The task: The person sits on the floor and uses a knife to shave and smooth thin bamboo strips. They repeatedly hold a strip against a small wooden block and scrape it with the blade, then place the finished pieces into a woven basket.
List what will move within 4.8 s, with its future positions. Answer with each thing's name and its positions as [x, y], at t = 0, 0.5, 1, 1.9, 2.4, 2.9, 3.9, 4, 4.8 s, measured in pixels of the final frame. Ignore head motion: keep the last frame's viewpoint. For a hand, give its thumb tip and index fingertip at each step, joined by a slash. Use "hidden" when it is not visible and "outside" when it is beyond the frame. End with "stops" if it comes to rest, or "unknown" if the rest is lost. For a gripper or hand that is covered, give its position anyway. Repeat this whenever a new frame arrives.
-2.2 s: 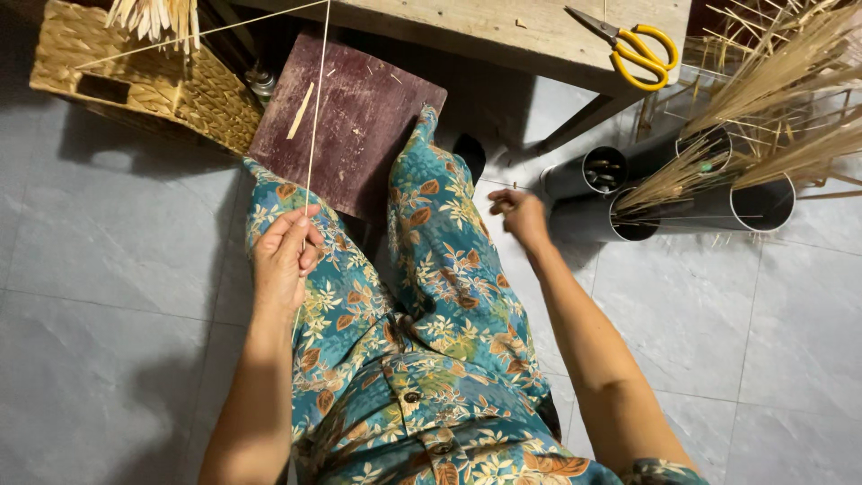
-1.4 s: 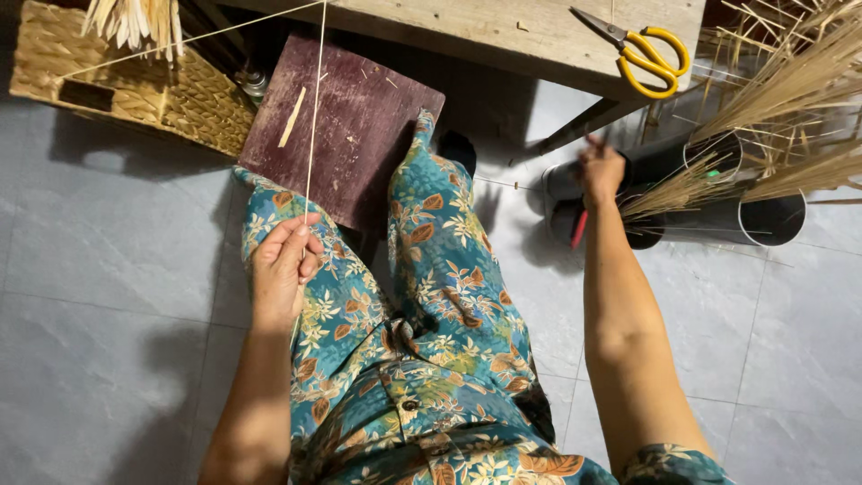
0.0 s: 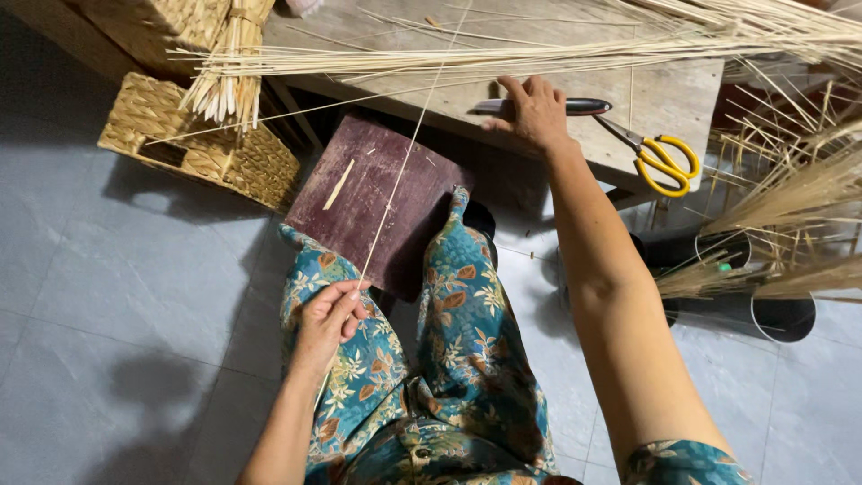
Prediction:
knife with red and black handle: [541, 106] [547, 99] [547, 99] [547, 99] [547, 99] [547, 99] [547, 99] [547, 99] [548, 189]
yellow-handled scissors: [648, 151] [649, 148] [657, 161] [594, 305] [600, 322] [495, 325] [653, 131] [655, 145] [655, 145]
thin bamboo strip: [388, 205] [390, 208] [363, 217] [375, 307] [348, 311] [424, 333] [370, 240] [371, 243] [371, 247]
left hand: [355, 294]/[366, 285] [356, 295]/[368, 287] [324, 307]/[335, 296] [273, 381]/[291, 370] [286, 367]/[303, 355] [409, 351]/[416, 350] [340, 323]/[352, 317] [342, 323]/[353, 315] [353, 306]/[365, 300]
right hand: [473, 122]/[492, 66] [650, 141]/[664, 113] [654, 169]/[678, 147] [576, 293]/[573, 249] [570, 304]/[581, 260] [471, 299]/[487, 260] [644, 130]/[657, 119] [610, 104]/[620, 76] [548, 214]/[541, 209]

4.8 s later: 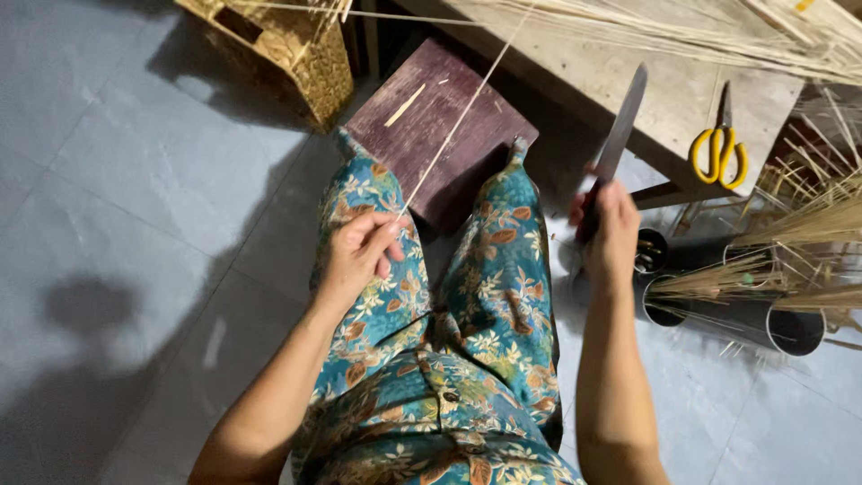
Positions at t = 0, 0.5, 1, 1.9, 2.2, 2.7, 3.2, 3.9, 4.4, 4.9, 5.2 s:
knife with red and black handle: [609, 164] [511, 288] [493, 315] [500, 322] [540, 299] [505, 315] [487, 307] [541, 292] [491, 304] [534, 292] [524, 287]
thin bamboo strip: [424, 178] [456, 244] [497, 275] [512, 278] [502, 284] [510, 273] [517, 270] [509, 275] [520, 261] [542, 258] [545, 255]
left hand: [393, 229]/[404, 228] [439, 260]/[448, 253] [458, 302]/[464, 289] [443, 309]/[449, 297] [429, 313]/[440, 301] [451, 299]/[458, 288] [448, 298]/[450, 290] [455, 303]/[466, 282] [446, 297]/[454, 291] [444, 298]/[451, 291] [441, 300]/[447, 294]
right hand: [598, 192]/[591, 186] [499, 293]/[511, 265] [482, 321]/[489, 264] [493, 329]/[501, 265] [532, 303]/[537, 261] [505, 324]/[509, 264] [481, 314]/[479, 275] [533, 295]/[533, 252] [484, 310]/[479, 270] [530, 299]/[535, 246] [521, 291]/[517, 253]

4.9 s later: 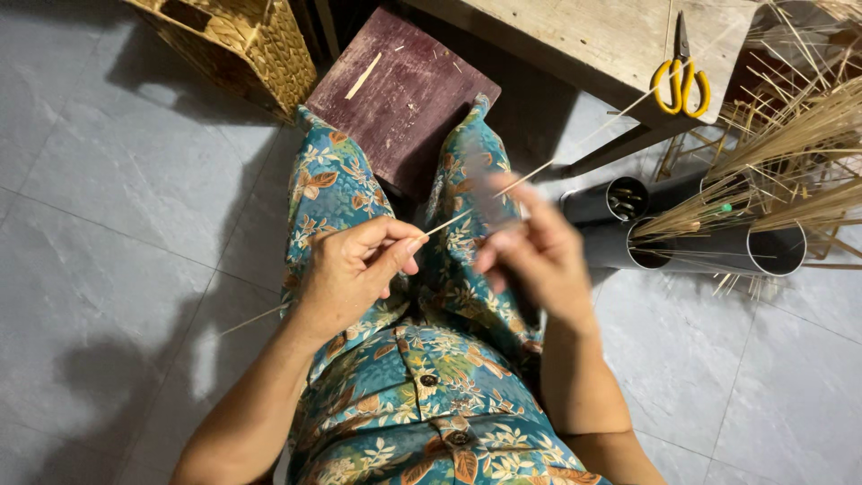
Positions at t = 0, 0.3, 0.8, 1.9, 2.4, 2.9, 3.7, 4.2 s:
knife with red and black handle: [496, 218] [488, 219] [473, 222] [513, 202] [532, 192] [502, 204] [560, 178] [488, 211]
thin bamboo strip: [505, 191] [509, 189] [505, 181] [527, 173] [513, 180] [534, 176] [576, 142] [562, 133]
left hand: [412, 244]/[419, 238] [409, 246]/[416, 240] [415, 236]/[423, 222] [409, 237]/[418, 225] [404, 242]/[413, 235] [413, 233]/[423, 218] [414, 231]/[427, 223] [417, 225]/[426, 217]
right hand: [499, 234]/[498, 183] [491, 231]/[483, 195] [473, 236]/[465, 195] [509, 213]/[507, 170] [532, 200]/[533, 168] [500, 215]/[499, 174] [555, 179]/[558, 141] [486, 216]/[479, 170]

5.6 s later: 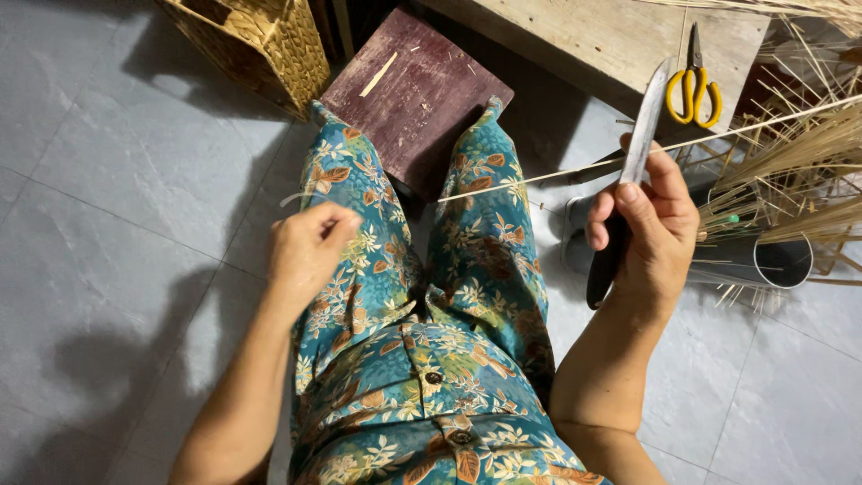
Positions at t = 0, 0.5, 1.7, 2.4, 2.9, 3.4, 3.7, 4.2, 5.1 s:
knife with red and black handle: [629, 182] [622, 206] [581, 192] [569, 194] [524, 201] [437, 233] [489, 206] [444, 228] [512, 201]
thin bamboo strip: [653, 150] [661, 167] [556, 176] [540, 179] [503, 184] [463, 180] [458, 198] [467, 181] [467, 195]
left hand: [356, 219]/[354, 219] [521, 302]/[535, 256] [359, 255]/[377, 257] [362, 255]/[378, 254] [334, 252]/[351, 251] [410, 228]/[414, 223] [375, 246]/[385, 246] [406, 237]/[415, 225] [375, 237]/[385, 234]
right hand: [625, 181]/[633, 136] [621, 207]/[622, 163] [577, 187]/[573, 160] [562, 188]/[561, 164] [521, 200]/[517, 176] [433, 240]/[421, 212] [486, 209]/[481, 181] [441, 234]/[431, 209] [510, 204]/[508, 179]

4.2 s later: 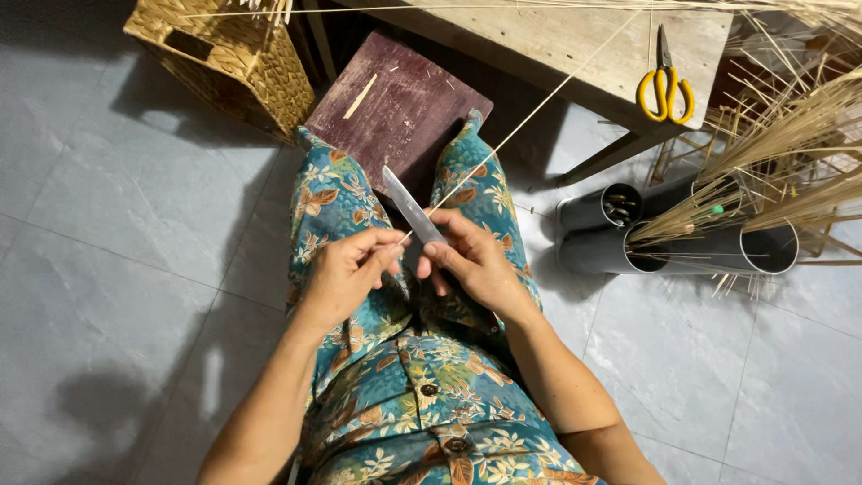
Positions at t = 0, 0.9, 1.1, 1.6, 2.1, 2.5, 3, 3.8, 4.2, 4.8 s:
knife with red and black handle: [432, 240] [497, 209] [566, 194] [579, 190] [507, 193] [562, 202] [364, 242] [428, 166] [447, 170] [463, 190]
thin bamboo strip: [451, 193] [452, 206] [448, 208] [375, 177] [432, 232] [297, 199] [196, 135] [309, 112] [320, 104] [291, 86]
woven rectangular basket: [224, 65] [224, 65] [224, 65] [224, 65] [224, 65] [224, 65] [224, 65] [224, 65] [224, 65] [206, 58]
left hand: [396, 251]/[405, 239] [366, 254]/[375, 250] [327, 260]/[340, 255] [336, 231]/[349, 224] [412, 245]/[418, 245] [284, 226]/[298, 224] outside [276, 76]/[282, 75] [302, 77]/[308, 82] [223, 84]/[221, 72]
right hand: [430, 246]/[418, 222] [495, 211]/[492, 187] [563, 189]/[561, 168] [574, 182]/[585, 162] [490, 183]/[492, 192] [561, 147]/[563, 109] [344, 260]/[330, 215] [411, 169]/[416, 181] [430, 172]/[434, 185] [446, 192]/[449, 202]

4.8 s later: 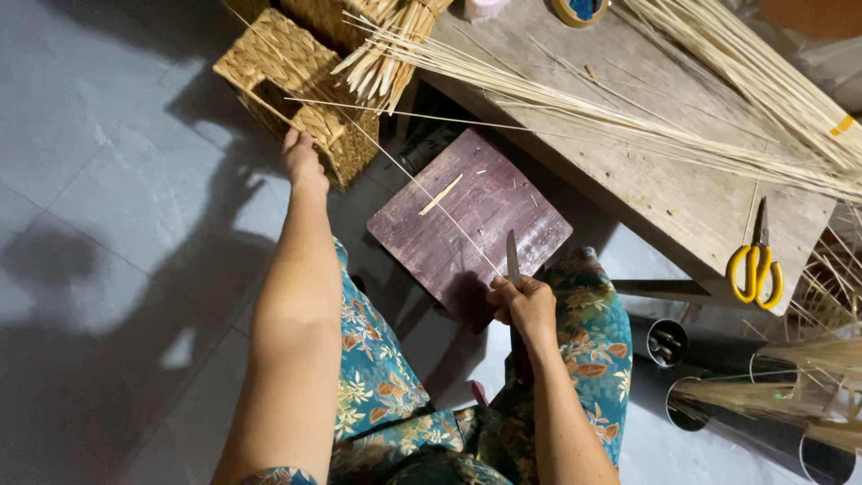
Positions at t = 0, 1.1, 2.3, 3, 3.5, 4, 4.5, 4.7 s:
knife with red and black handle: [515, 280] [491, 256] [481, 265] [453, 278] [480, 299] [521, 350] [495, 372] [478, 389]
thin bamboo strip: [370, 140] [330, 149] [305, 154] [292, 161] [341, 206] [339, 245] stops
thin bamboo strip: [519, 128] [519, 128] [519, 128] [452, 151] [478, 267] [486, 367] [470, 389] [479, 381]
woven rectangular basket: [296, 97] [238, 135] stops
maroon wooden stool: [469, 222] [468, 211] [408, 256] [400, 271] stops
left hand: [303, 119]/[303, 104] [387, 191]/[383, 194] [357, 205]/[349, 182] [405, 144]/[405, 143] [330, 288]/[334, 273] [358, 373]/[369, 360] [394, 383]/[406, 366] [398, 377]/[411, 363]
right hand: [497, 278]/[497, 287] [476, 259]/[474, 259] [467, 263]/[468, 259] [450, 255]/[439, 242] [478, 273]/[470, 249] [519, 334]/[520, 285] [485, 364]/[479, 314] [477, 382]/[468, 329]

